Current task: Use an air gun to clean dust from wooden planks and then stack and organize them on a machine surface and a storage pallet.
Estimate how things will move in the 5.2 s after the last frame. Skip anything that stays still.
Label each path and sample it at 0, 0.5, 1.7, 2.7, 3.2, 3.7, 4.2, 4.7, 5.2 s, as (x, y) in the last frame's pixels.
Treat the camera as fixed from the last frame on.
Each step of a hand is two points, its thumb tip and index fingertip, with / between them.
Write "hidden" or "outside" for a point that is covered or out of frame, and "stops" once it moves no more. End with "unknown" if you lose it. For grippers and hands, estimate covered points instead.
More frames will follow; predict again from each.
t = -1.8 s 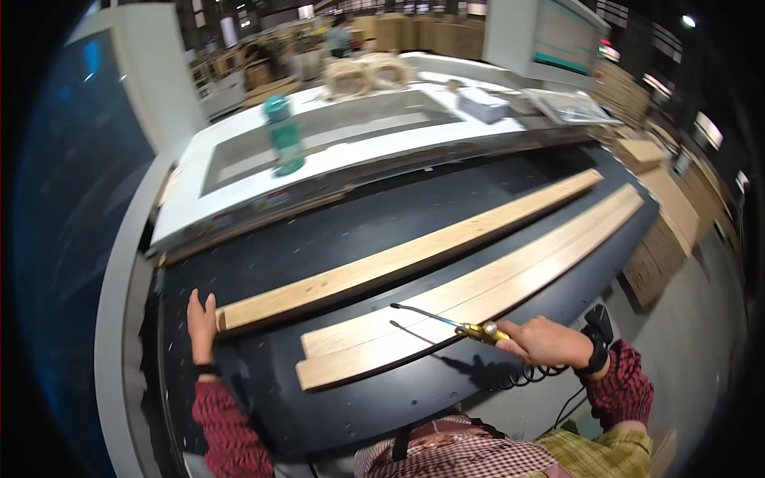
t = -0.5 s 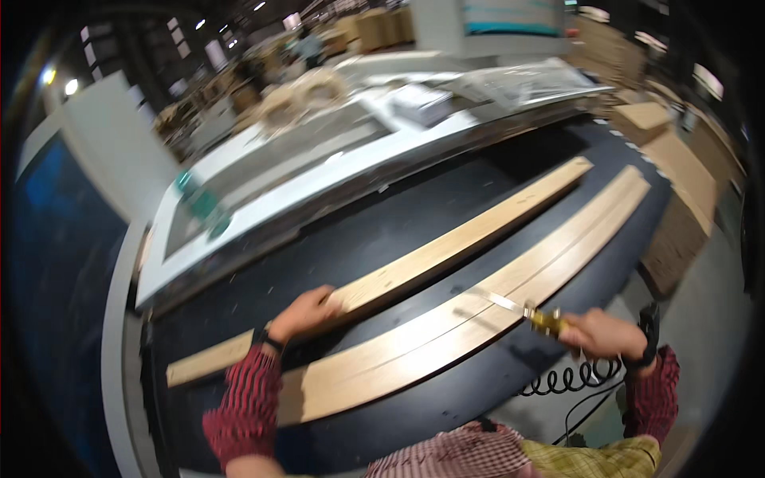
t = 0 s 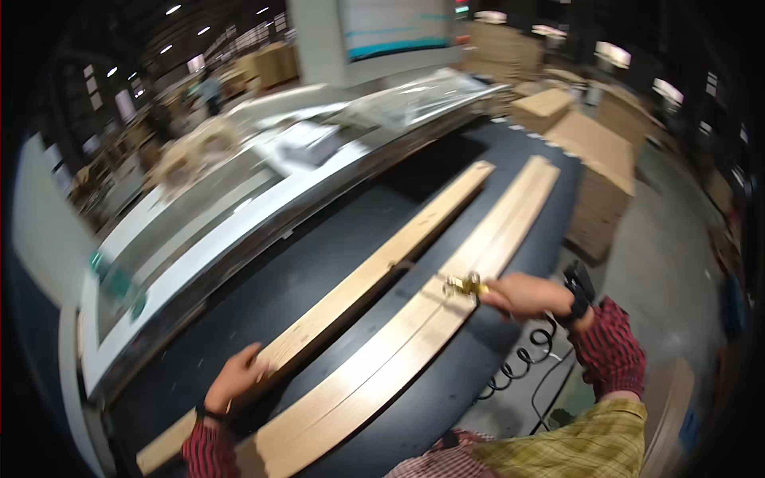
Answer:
yellow air gun: (469, 286) (548, 223) (495, 285) outside (338, 404) (467, 318) (535, 279) (412, 366) (306, 444)
stack of drilled wooden planks: (353, 290) (384, 261) (362, 282) (253, 374) (278, 355) (317, 321) (347, 298) (300, 336) (279, 353)
left hand: (269, 363)/(264, 348) (293, 371)/(269, 349) (293, 368)/(268, 332) (137, 445)/(139, 441) (142, 442)/(145, 436) (139, 442)/(145, 439) (140, 440)/(144, 435) (138, 444)/(142, 437) (138, 438)/(147, 436)
right hand: (482, 298)/(492, 299) (560, 230)/(569, 251) (509, 294)/(519, 298) outside/(279, 469) (348, 425)/(375, 417) (473, 341)/(493, 348) (522, 300)/(538, 317) (417, 388)/(448, 404) (317, 464)/(339, 449)

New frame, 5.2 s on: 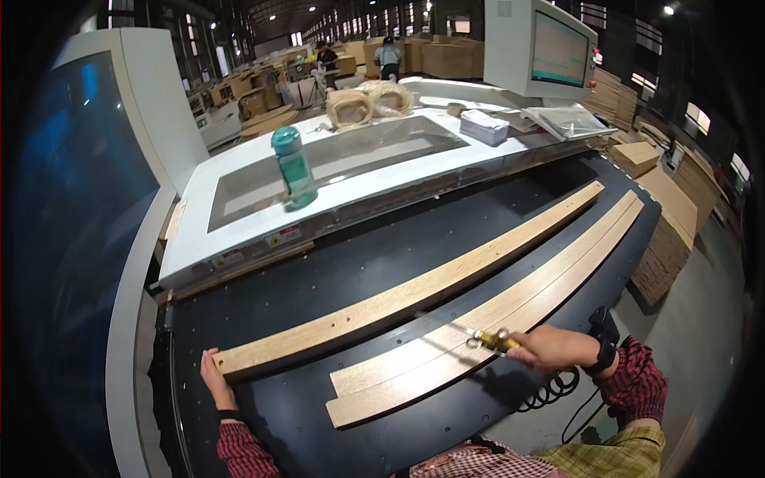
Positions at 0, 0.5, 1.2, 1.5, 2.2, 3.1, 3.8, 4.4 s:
yellow air gun: (494, 341) (565, 296) (591, 298) (550, 354) (414, 419) outside outside hidden
stack of drilled wooden planks: (424, 288) (429, 287) (453, 276) (410, 295) (384, 301) stops
left hand: (205, 351)/(218, 351) (209, 355)/(217, 353) (206, 356)/(212, 351) (204, 356)/(215, 351) (200, 400)/(210, 393) outside outside (194, 357)/(199, 354)
right hand: (510, 353)/(517, 348) (570, 309)/(576, 319) (601, 307)/(599, 318) (561, 362)/(558, 369) (420, 431)/(418, 419) outside (441, 464)/(426, 452) (441, 310)/(409, 272)

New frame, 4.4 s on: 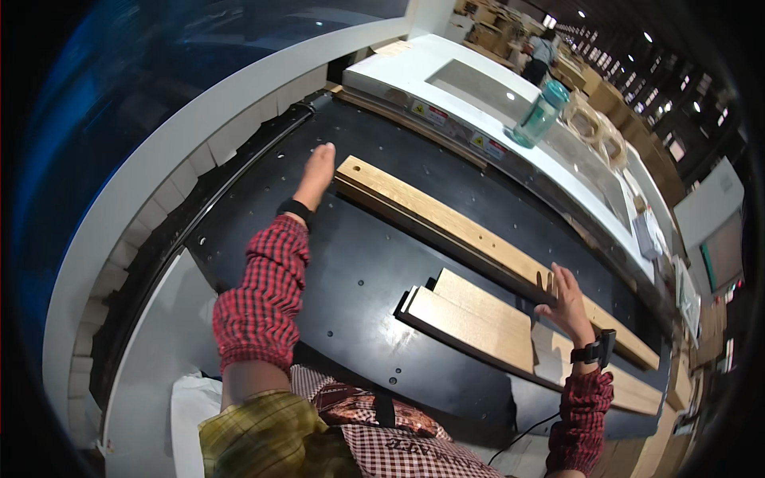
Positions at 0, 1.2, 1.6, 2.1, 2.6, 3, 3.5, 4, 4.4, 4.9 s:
stack of drilled wooden planks: (493, 249) (480, 240) (483, 243) (486, 252) (487, 247) (481, 264) (527, 280) (527, 280) (559, 274) (568, 278)
left hand: (330, 145)/(330, 149) (348, 158)/(357, 161) (351, 158)/(360, 163) (342, 156)/(350, 160) (347, 157)/(353, 163) (347, 157)/(351, 156) (351, 124)/(349, 121) (594, 237)/(588, 226) (591, 320)/(601, 300) (588, 319)/(594, 304)
right hand: (539, 312)/(555, 265) (545, 299)/(544, 262) (539, 299)/(543, 260) (531, 299)/(537, 258) (534, 299)/(541, 259) (527, 300)/(539, 257) (601, 351)/(605, 342) (599, 404)/(598, 402) stops

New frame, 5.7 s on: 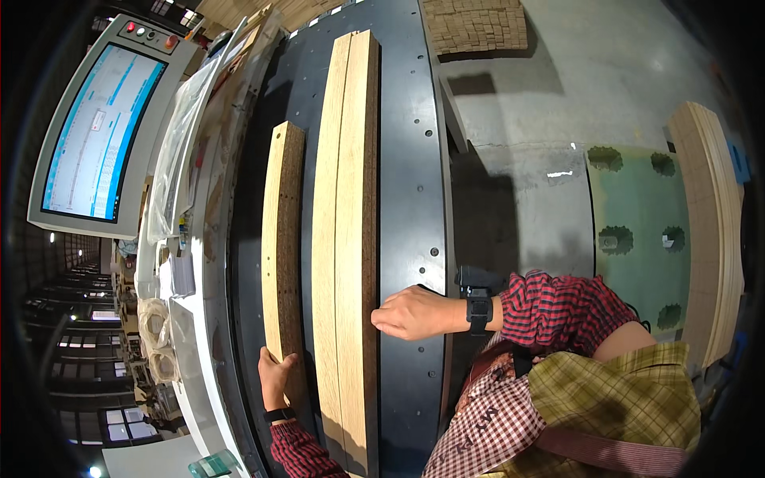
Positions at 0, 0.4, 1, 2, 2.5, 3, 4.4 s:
stack of drilled wooden planks: (281, 299) (282, 297) (282, 333) (282, 333) (282, 333) (309, 388) (306, 360)
left hand: (293, 356)/(278, 353) (293, 356)/(279, 353) (278, 465)/(273, 460) outside outside outside outside
right hand: (381, 325)/(393, 320) (383, 326)/(392, 321) (399, 321)/(396, 318) (391, 425)/(395, 419) (403, 426)/(407, 423) (419, 427)/(418, 420) (283, 405)/(300, 372)

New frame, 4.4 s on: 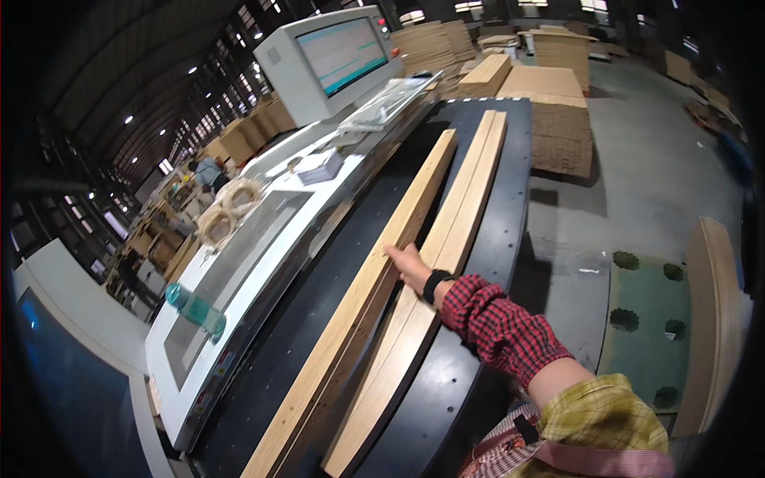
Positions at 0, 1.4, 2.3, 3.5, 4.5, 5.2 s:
stack of drilled wooden planks: (367, 283) (663, 277) (645, 270) (667, 302) (651, 336) (657, 336)
right hand: (384, 245)/(399, 245) (686, 229)/(686, 229) (673, 257)/(673, 260) (701, 292)/(698, 299) (683, 339)/(681, 343) (688, 333)/(687, 336)

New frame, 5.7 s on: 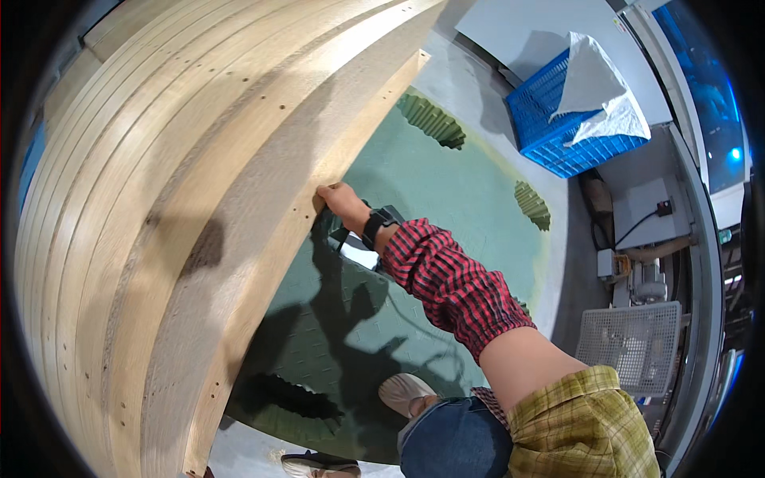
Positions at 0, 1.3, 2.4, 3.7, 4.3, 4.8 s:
stack of drilled wooden planks: (287, 239) (267, 277) (238, 321) (251, 278) (287, 231) (287, 231)
single drilled wooden plank: hidden hidden hidden hidden (350, 244) (318, 179)
left hand: (197, 468)/(191, 462) outside/(202, 466) (187, 465)/(197, 449) (195, 477)/(197, 473) outside outside
right hand: (318, 189)/(316, 199) (341, 178)/(342, 171) (342, 150)/(346, 155) (307, 186)/(315, 194) (384, 204)/(386, 209) (374, 126)/(368, 136)

